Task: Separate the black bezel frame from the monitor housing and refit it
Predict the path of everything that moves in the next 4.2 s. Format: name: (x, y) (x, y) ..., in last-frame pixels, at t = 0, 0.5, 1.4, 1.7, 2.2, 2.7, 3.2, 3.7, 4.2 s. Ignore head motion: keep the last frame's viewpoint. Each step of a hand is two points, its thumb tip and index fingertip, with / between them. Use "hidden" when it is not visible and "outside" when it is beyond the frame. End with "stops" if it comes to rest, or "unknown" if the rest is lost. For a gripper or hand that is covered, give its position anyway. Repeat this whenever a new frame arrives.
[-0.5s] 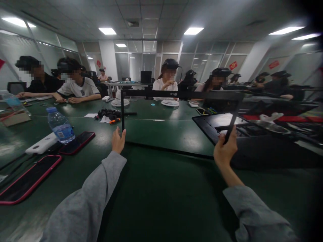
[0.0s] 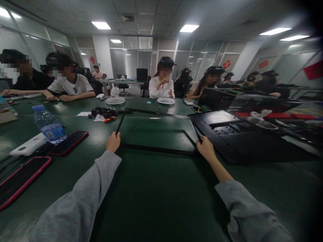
left hand: (119, 133)/(120, 136) (118, 133)/(118, 136) (124, 134)/(122, 132) (127, 135)/(124, 131) (135, 143)/(133, 139) (135, 142)/(133, 138) (135, 142)/(133, 138) (135, 141)/(133, 138) (128, 135)/(129, 136)
right hand: (198, 141)/(199, 135) (194, 141)/(192, 137) (186, 142)/(193, 136) (186, 143)/(194, 135) (192, 141)/(195, 136) stops

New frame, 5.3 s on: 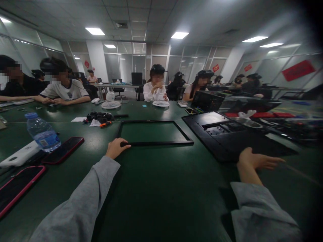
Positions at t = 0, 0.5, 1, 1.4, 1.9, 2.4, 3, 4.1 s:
black rectangular bezel frame: (152, 132) (147, 124) (146, 116) (147, 117) (157, 126) (155, 129) (157, 129) (158, 130)
black monitor back housing: (228, 135) (198, 133) (173, 132) (156, 131) stops
left hand: (130, 145)/(127, 144) (126, 140)/(123, 139) (123, 137)/(120, 136) (125, 138)/(122, 137) (132, 143)/(130, 139) (128, 144)/(129, 140) (122, 137)/(118, 132) (122, 138)/(121, 134)

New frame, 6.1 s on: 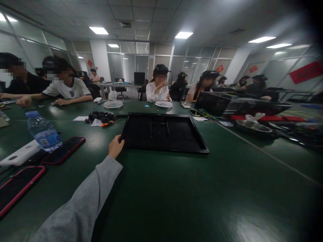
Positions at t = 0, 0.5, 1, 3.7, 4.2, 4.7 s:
black rectangular bezel frame: (161, 132) (161, 131) (161, 131) hidden (246, 121) (180, 113)
black monitor back housing: (161, 132) (161, 131) (161, 132) hidden (234, 138) (234, 138)
left hand: (123, 139)/(121, 135) (123, 139)/(122, 135) (123, 139)/(122, 135) (119, 141)/(113, 135) stops

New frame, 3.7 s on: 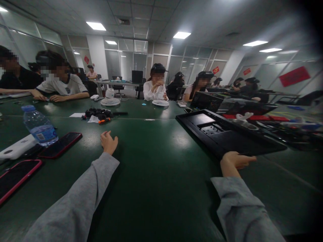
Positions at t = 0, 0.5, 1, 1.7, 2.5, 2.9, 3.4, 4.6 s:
black rectangular bezel frame: hidden (234, 119) (175, 110) (152, 131) stops
left hand: (116, 137)/(111, 132) (116, 137)/(111, 132) (116, 134)/(109, 130) (113, 136)/(115, 135) (115, 137)/(113, 134) (116, 137)/(114, 135) (116, 139)/(114, 136) (132, 148)/(128, 141)

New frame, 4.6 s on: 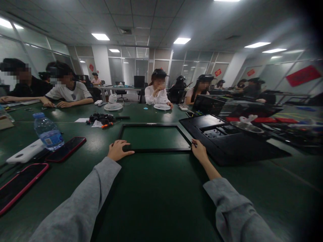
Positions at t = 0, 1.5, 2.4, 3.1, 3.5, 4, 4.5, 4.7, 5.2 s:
black rectangular bezel frame: (153, 138) (152, 132) (151, 120) (159, 131) (159, 133) stops
black monitor back housing: (225, 138) (223, 137) hidden (160, 135) stops
left hand: (134, 152)/(130, 145) (130, 146)/(126, 145) (127, 141)/(123, 141) (135, 147)/(130, 144) (135, 150)/(131, 146) (135, 147)/(131, 144) (121, 141)/(121, 138) stops
right hand: (193, 145)/(191, 140) (229, 155)/(255, 149) unknown

